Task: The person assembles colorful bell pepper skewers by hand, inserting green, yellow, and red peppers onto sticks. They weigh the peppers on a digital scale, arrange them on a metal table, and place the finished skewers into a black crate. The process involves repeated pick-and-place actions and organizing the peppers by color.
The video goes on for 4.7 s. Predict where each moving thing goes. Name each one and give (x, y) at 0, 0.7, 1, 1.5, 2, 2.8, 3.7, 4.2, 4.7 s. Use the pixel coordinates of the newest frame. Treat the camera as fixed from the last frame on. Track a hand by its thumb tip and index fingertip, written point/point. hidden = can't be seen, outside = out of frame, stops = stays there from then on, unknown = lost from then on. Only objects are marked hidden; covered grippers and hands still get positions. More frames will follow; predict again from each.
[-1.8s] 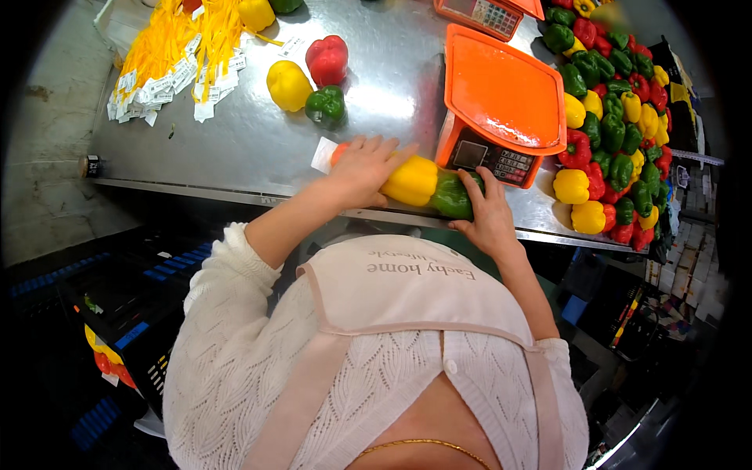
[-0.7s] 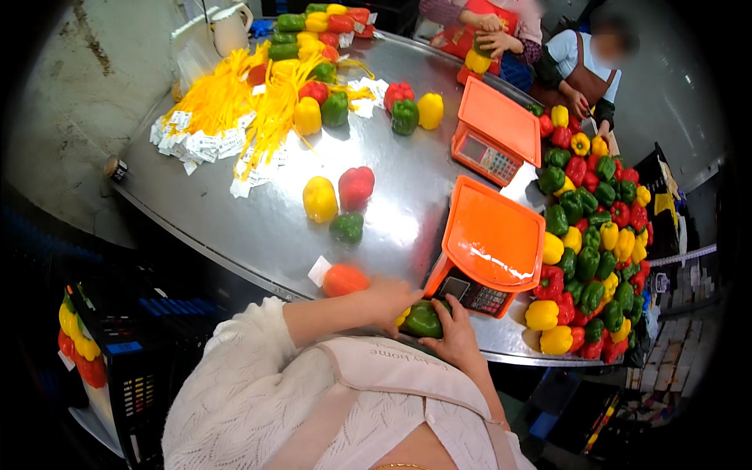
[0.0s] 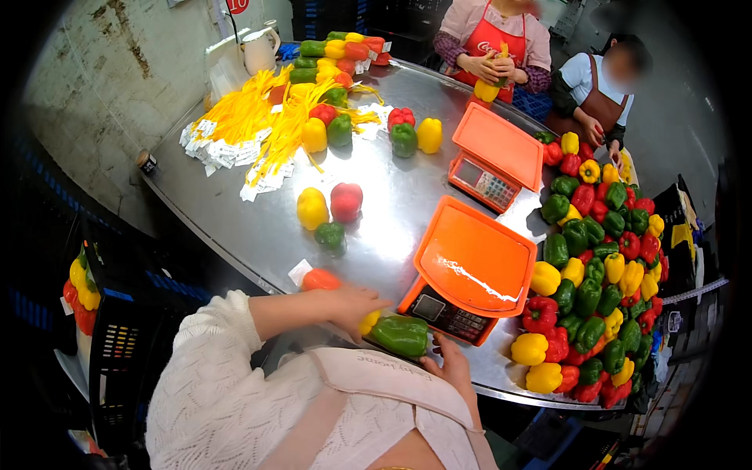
pack of red, yellow and green peppers: (362, 315) (342, 298) (305, 195) (280, 110) (299, 80) (307, 72) stops
left hand: (354, 341)/(391, 306) (334, 321)/(363, 291) (298, 221)/(322, 173) (282, 115)/(296, 90) (300, 93)/(314, 69) (317, 94)/(322, 77) (305, 190)/(305, 178) (322, 254)/(285, 219) (327, 253)/(300, 209)
right hand: (422, 362)/(436, 335) (423, 351)/(434, 326) (391, 335)/(401, 314) (372, 317)/(385, 304) (371, 315)/(387, 312) (370, 319)/(383, 316) (385, 318)/(392, 308) (403, 356)/(411, 340) (344, 270)/(378, 228)

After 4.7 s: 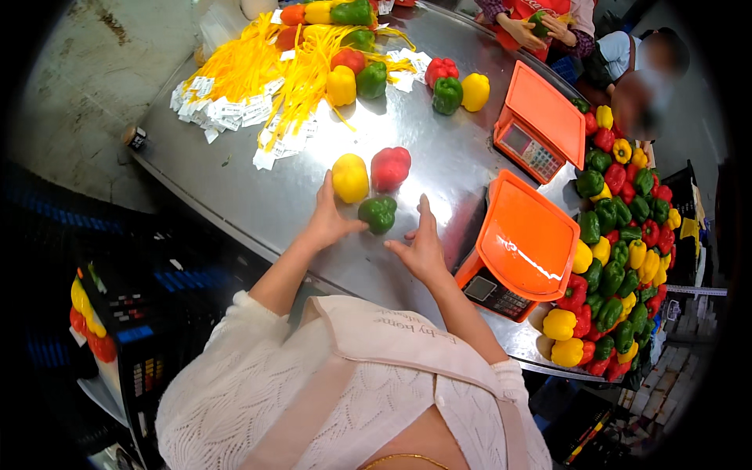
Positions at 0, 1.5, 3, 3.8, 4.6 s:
yellow bell pepper: (350, 177) (396, 142) (411, 115) stops
red bell pepper: (390, 169) (438, 147) (439, 116) (447, 126) (447, 126)
green bell pepper: (377, 214) (426, 180) (430, 147) stops
left hand: (364, 225)/(326, 174) (396, 184)/(381, 140) (367, 153)/(365, 136) (363, 154)/(363, 147) (328, 63)/(337, 50)
right hand: (388, 247)/(425, 198) (420, 198)/(463, 171) (451, 111)/(453, 107) (439, 107)/(442, 98) (418, 253)/(421, 229)

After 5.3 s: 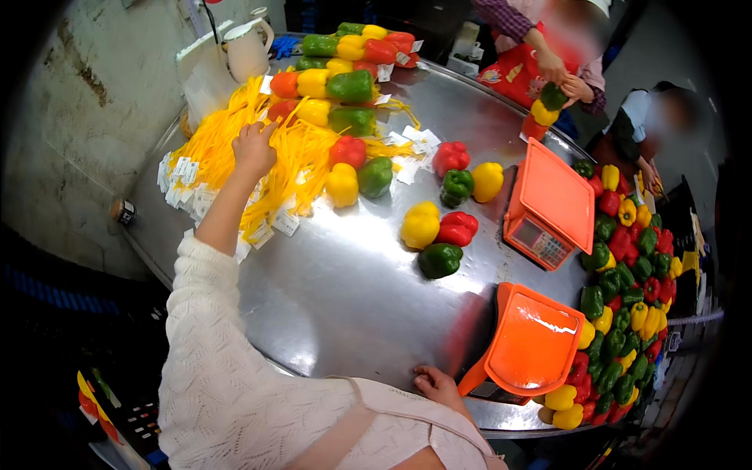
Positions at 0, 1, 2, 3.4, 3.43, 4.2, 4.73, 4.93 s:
large green bell pepper: hidden (616, 389) (615, 376) (570, 338) stops
round yellow bell pepper: (560, 397) (560, 397) (560, 397) (560, 397) (560, 397) (555, 398) (549, 370) (553, 368)
left hand: (272, 147)/(275, 126) (428, 399)/(439, 394) (485, 439)/(490, 428) (497, 353)/(496, 323) (481, 353)/(475, 326) (416, 338)/(412, 333) stops
right hand: (416, 381)/(417, 371) (431, 426)/(437, 412) (602, 376)/(615, 365) (595, 400)/(599, 391) (597, 400)/(601, 391) (547, 401)/(570, 384) (530, 382)/(561, 359) (537, 379)/(567, 361)

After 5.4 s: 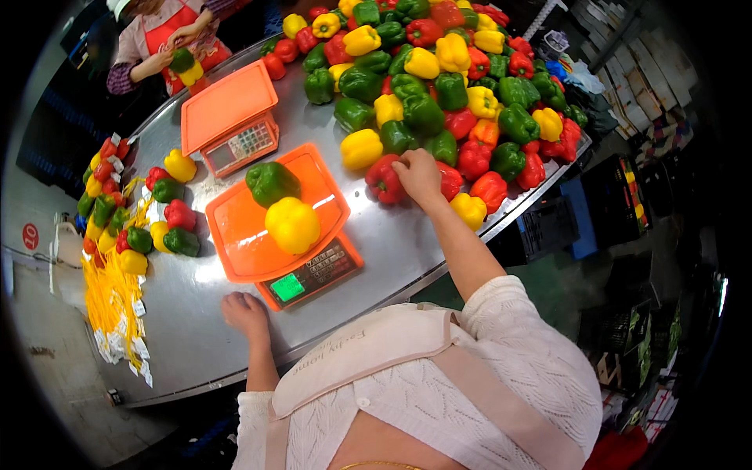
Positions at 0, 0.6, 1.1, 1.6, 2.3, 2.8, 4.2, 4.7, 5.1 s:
long yellow bell pepper: (423, 63) (423, 63) (423, 63) (421, 60) (464, 90) (450, 50) stops
left hand: (246, 296)/(239, 296) (243, 299)/(236, 299) (243, 299)/(235, 299) (247, 299)/(240, 299) (243, 300)/(236, 301) (240, 300)/(227, 300) (241, 304)/(222, 302) (232, 307)/(213, 304) (231, 303)/(215, 296)
right hand: (395, 164)/(402, 163) (408, 212)/(405, 205) (431, 102)/(435, 71) (418, 66)/(426, 49) (462, 90)/(480, 76) (476, 138)/(477, 118) (462, 178)/(457, 151) (505, 116)/(509, 109) (564, 164)/(564, 161)

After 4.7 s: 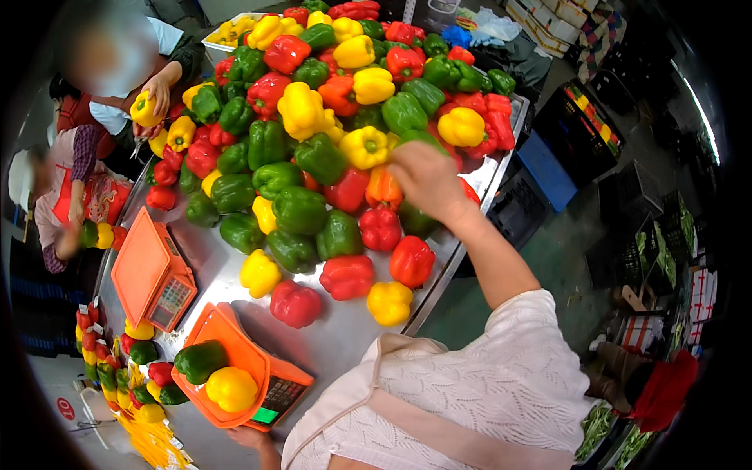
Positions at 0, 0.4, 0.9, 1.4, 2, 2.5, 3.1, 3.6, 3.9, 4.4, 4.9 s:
right hand: (395, 167)/(396, 157) (504, 159)/(503, 153) (457, 192)/(456, 182) (475, 138)/(474, 129) (337, 107)/(335, 97) (297, 69)/(303, 47) (296, 1)/(275, 6) outside/(379, 8) (363, 47)/(372, 38) (299, 75)/(303, 50) (234, 140)/(221, 123)

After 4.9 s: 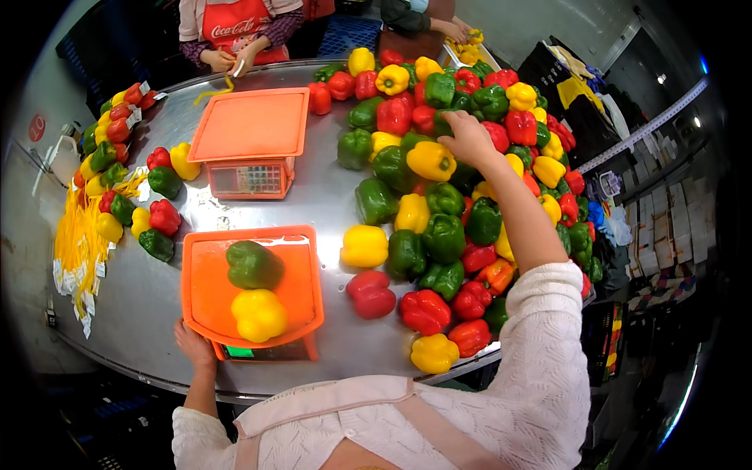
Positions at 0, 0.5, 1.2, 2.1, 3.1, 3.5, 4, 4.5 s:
orange-red bell pepper: (573, 182) (573, 182) (573, 182) (564, 177) (443, 339) (197, 292) (219, 287) (219, 287)
left hand: (197, 324)/(185, 316) (200, 319)/(189, 312) (186, 318)/(180, 318) (215, 430)/(216, 433) (453, 362)/(442, 316) (220, 306)/(174, 267) (158, 287)/(148, 263) (173, 296)/(164, 283)
right hand: (443, 140)/(444, 117) (479, 183)/(483, 165) (570, 298)/(575, 289) (560, 168)/(571, 168) (452, 300)/(410, 314) (384, 338)/(368, 335) (370, 341)/(364, 330) (314, 331)/(332, 285)

